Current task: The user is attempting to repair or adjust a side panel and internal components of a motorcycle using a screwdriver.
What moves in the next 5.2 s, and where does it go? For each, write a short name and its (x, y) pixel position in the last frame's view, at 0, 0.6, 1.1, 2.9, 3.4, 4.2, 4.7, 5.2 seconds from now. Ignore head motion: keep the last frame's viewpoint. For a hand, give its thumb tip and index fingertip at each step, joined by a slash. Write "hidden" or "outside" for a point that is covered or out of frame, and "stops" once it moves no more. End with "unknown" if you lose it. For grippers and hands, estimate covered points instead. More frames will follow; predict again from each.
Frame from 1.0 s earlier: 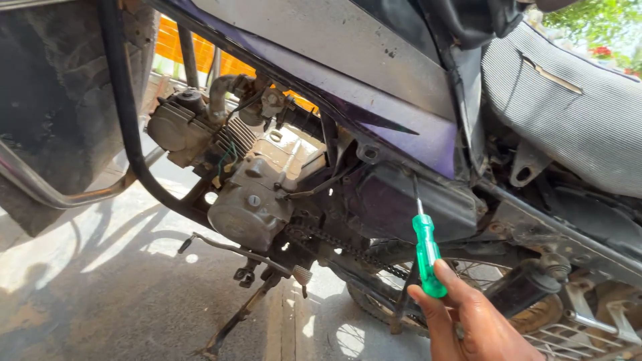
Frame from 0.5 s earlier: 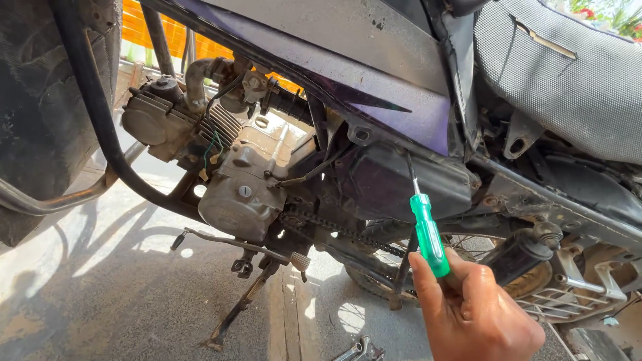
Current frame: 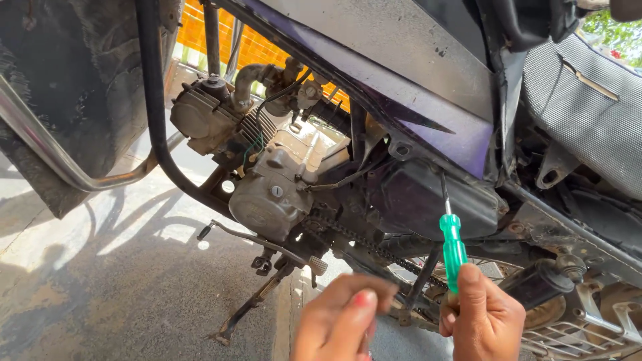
green-handled screwdriver: (451, 237) (459, 245) (464, 240) (464, 245) (476, 250) (493, 256) (503, 247) (500, 245)
left hand: (378, 284)/(390, 281) (452, 247)/(461, 273) (465, 253)/(483, 277) (474, 254)/(466, 271) (445, 258)/(446, 255) (464, 289)/(442, 245) (448, 290)/(446, 271) (450, 286)/(450, 274)
right hand: (468, 267)/(446, 299) (469, 305)/(485, 283) (473, 282)/(487, 270) (485, 303)/(483, 285) unknown

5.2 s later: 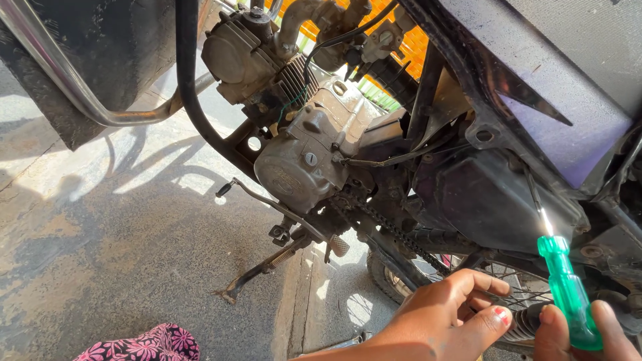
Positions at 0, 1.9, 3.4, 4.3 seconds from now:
green-handled screwdriver: (559, 263) (532, 244) (541, 234) (510, 257)
left hand: (506, 313)/(500, 293) (562, 261)/(565, 293) (560, 251)/(541, 285) (515, 287)/(455, 258)
right hand: (559, 322)/(600, 320) (530, 305)/(579, 307) (537, 293)/(572, 315) (525, 294)/(486, 296)

